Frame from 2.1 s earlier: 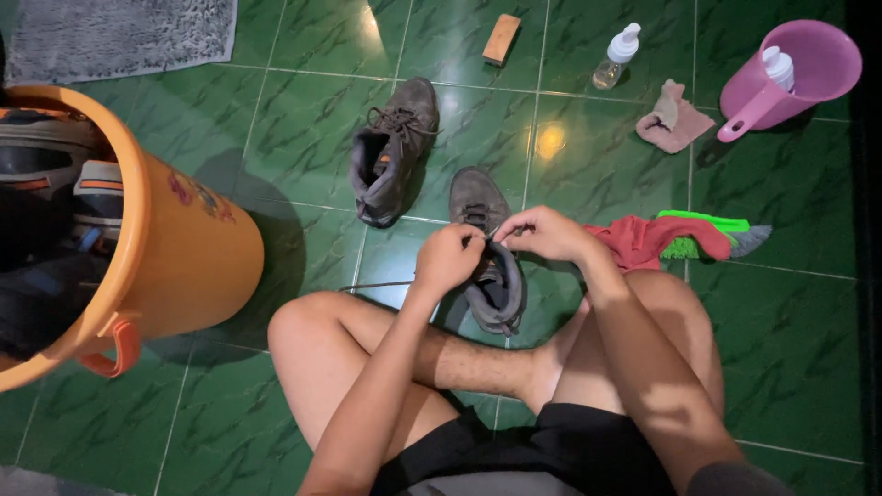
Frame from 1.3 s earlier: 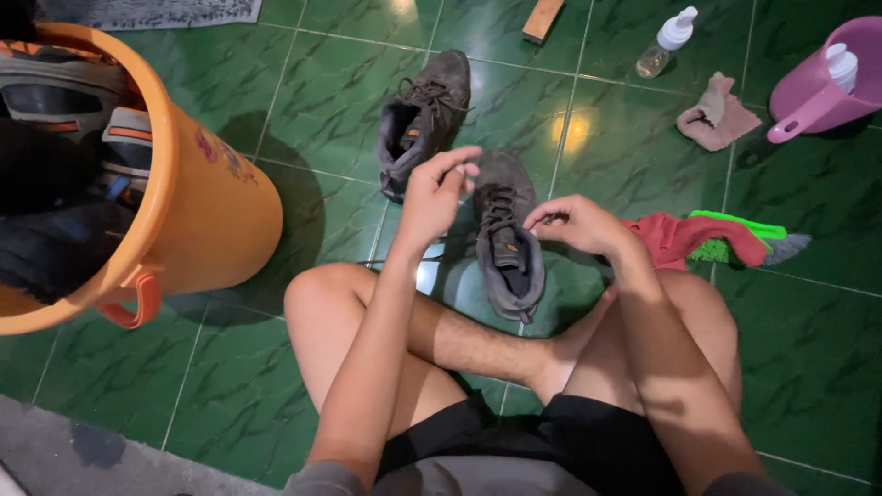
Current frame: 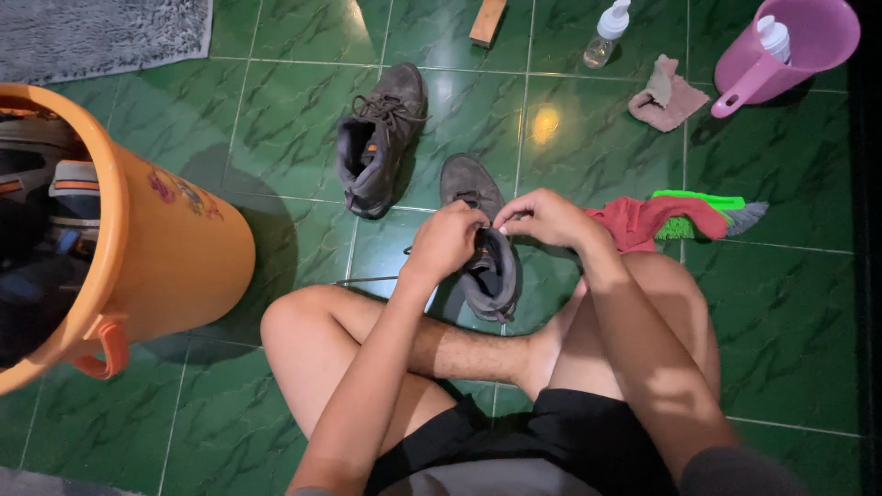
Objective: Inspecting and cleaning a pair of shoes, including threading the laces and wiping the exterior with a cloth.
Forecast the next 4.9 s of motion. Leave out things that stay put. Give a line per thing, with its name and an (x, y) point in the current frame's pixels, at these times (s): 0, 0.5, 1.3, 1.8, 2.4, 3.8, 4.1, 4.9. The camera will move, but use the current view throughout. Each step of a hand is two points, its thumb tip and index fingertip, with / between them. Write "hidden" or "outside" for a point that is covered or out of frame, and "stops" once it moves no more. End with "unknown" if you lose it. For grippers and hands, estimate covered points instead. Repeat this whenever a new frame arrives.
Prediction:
left hand: (471, 228)/(485, 228) (475, 225)/(485, 232) (487, 228)/(492, 226) (486, 229)/(487, 225) (489, 228)/(492, 223) (483, 231)/(496, 214) (422, 240)/(425, 229) (444, 247)/(442, 243)
right hand: (504, 234)/(496, 228) (507, 235)/(500, 230) (510, 237)/(504, 231) (507, 237)/(508, 236) (505, 238)/(503, 237) (506, 236)/(504, 236) (535, 212)/(532, 216) (503, 216)/(513, 235)

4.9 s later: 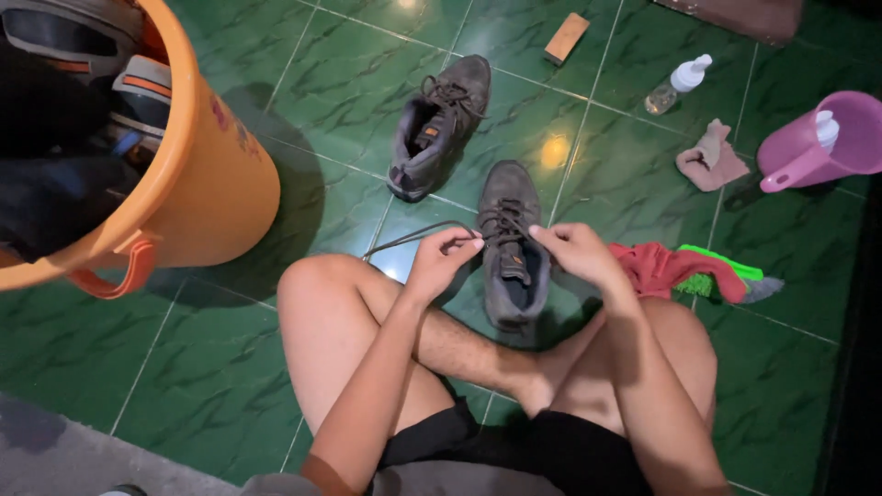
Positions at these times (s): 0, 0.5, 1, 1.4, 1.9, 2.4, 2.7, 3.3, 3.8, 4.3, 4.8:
dark brown shoelace: (509, 230) (507, 231) (510, 229) (510, 225) (505, 234) (507, 220) (508, 225) (508, 227) (508, 227) (513, 204) (514, 216)
left hand: (479, 247)/(477, 242) (472, 234)/(474, 234) (516, 283)/(518, 262) (513, 257)/(510, 250) (492, 264)/(469, 270) (517, 269)/(513, 242) (508, 252)/(492, 253) (473, 246)/(482, 267) (464, 234)/(471, 246) (513, 209)/(524, 196) (511, 217)/(514, 209)
right hand: (540, 231)/(542, 251) (619, 190)/(608, 202) (553, 227)/(551, 248) (552, 229)/(553, 249) (550, 232)/(549, 249) (549, 235)/(548, 249) (549, 237)/(546, 253) (546, 236)/(547, 249) (564, 217)/(558, 231) (501, 225)/(498, 231) (515, 220)/(511, 207)

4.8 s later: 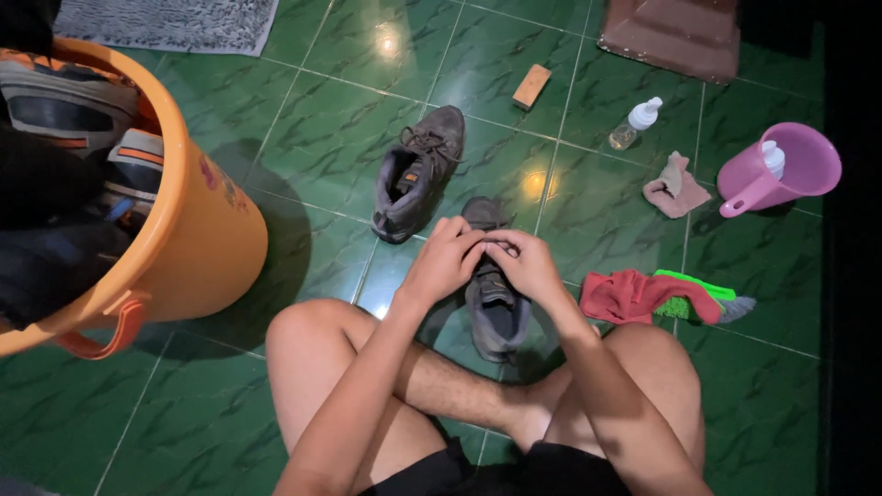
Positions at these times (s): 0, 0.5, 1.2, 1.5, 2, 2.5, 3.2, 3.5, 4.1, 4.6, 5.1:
gray-brown hiking shoe: (495, 282) (495, 282) (495, 282) (495, 282) (495, 282) (495, 282) (495, 282) (503, 289) (513, 266) (506, 260) (497, 259)
dark brown shoelace: (488, 248) (482, 247) (486, 251) (485, 249) (507, 252) (499, 256) (496, 263) (494, 252) (517, 230) (510, 230) (498, 237)
left hand: (484, 250)/(486, 241) (474, 243)/(479, 231) (477, 247)/(483, 237) (470, 243)/(476, 237) (492, 254)/(498, 245) (482, 268)/(482, 265) (480, 273)/(471, 281) (505, 311)/(498, 273) (511, 250)/(511, 228) (499, 255)/(500, 238) (458, 232)/(464, 222)
right hand: (489, 251)/(485, 240) (486, 259)/(485, 248) (497, 254)/(497, 229) (503, 248)/(507, 237) (539, 243)/(540, 235) (552, 252)/(551, 246) (516, 282)/(517, 272) (517, 278)/(518, 268) (532, 249)/(532, 246) (531, 236)/(531, 253) (537, 223)/(539, 242)

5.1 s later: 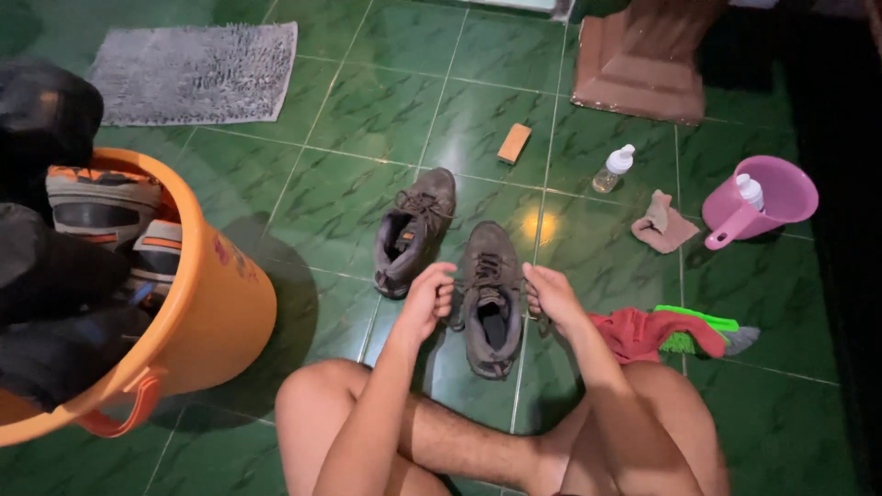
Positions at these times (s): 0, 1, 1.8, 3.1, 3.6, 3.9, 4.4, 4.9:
left hand: (451, 277)/(456, 267) (501, 290)/(482, 282) (480, 288)/(467, 279) (448, 285)/(450, 290) (469, 261)/(476, 257) (459, 255)/(465, 255) (491, 261)/(489, 256) (477, 269)/(485, 254)
right hand: (525, 262)/(528, 280) (519, 281)/(517, 285) (502, 291)/(502, 274) (520, 273)/(527, 288) (511, 261)/(500, 254) (512, 259)/(505, 256) (516, 258)/(510, 256) (506, 265)/(501, 252)

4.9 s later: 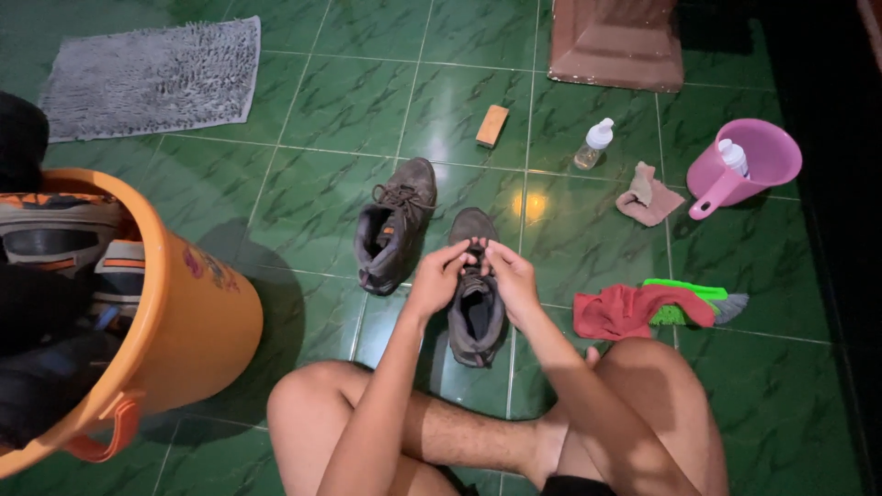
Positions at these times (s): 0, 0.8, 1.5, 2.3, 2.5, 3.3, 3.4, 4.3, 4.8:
left hand: (462, 259)/(469, 243) (470, 261)/(475, 252) (467, 259)/(449, 237) (464, 261)/(455, 246) (466, 262)/(460, 246) (468, 260)/(466, 249) (468, 261)/(465, 251) (444, 265)/(440, 257) (441, 258)/(442, 253)
right hand: (491, 252)/(485, 239) (474, 269)/(488, 254) (470, 268)/(464, 253) (472, 265)/(472, 250) (476, 263)/(484, 251) (473, 268)/(472, 254) (477, 264)/(473, 255) (507, 269)/(503, 265) (491, 269)/(482, 268)

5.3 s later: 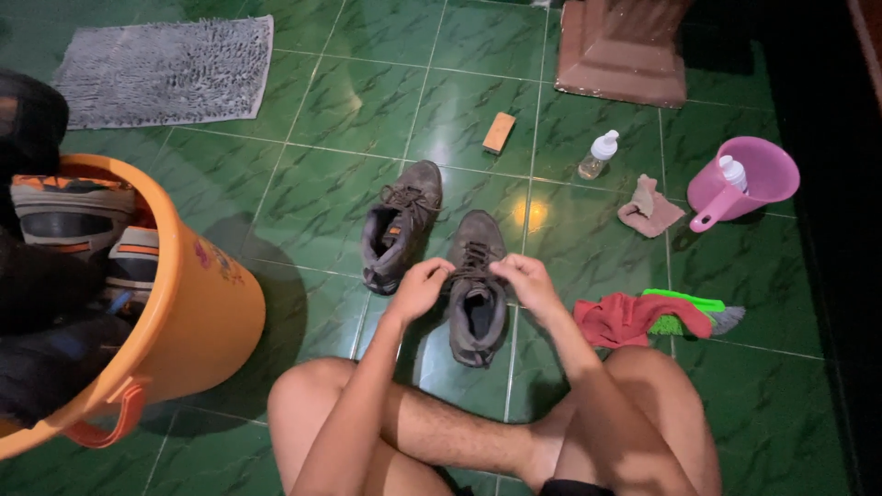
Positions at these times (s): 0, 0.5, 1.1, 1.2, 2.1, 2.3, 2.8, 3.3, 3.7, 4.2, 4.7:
gray-brown hiking shoe: (477, 289) (477, 289) (477, 289) (477, 289) (482, 289) (486, 284) (497, 266) (586, 228) (645, 249) (805, 346) (805, 333)
dark brown shoelace: (474, 271) (474, 279) (480, 280) (479, 278) (480, 285) (487, 276) (498, 250) (601, 214) (682, 233) (846, 315) (846, 322)
left hand: (443, 274)/(453, 272) (455, 274)/(451, 280) (455, 275)/(440, 284) (453, 276)/(444, 288) (457, 294)/(453, 288) (467, 304)/(461, 287) (447, 291)/(450, 282) (432, 276)/(443, 274) (411, 279)/(423, 281) (370, 305)/(372, 304) (381, 266)/(372, 262)
right hand: (493, 267)/(503, 279) (493, 291)/(500, 282) (510, 283)/(524, 298) (510, 282)/(520, 298) (498, 309)/(509, 304) (508, 290)/(517, 292) (518, 290)/(521, 288) (624, 254)/(623, 248) (687, 262)/(689, 267) outside/(881, 371) (852, 355)/(858, 355)

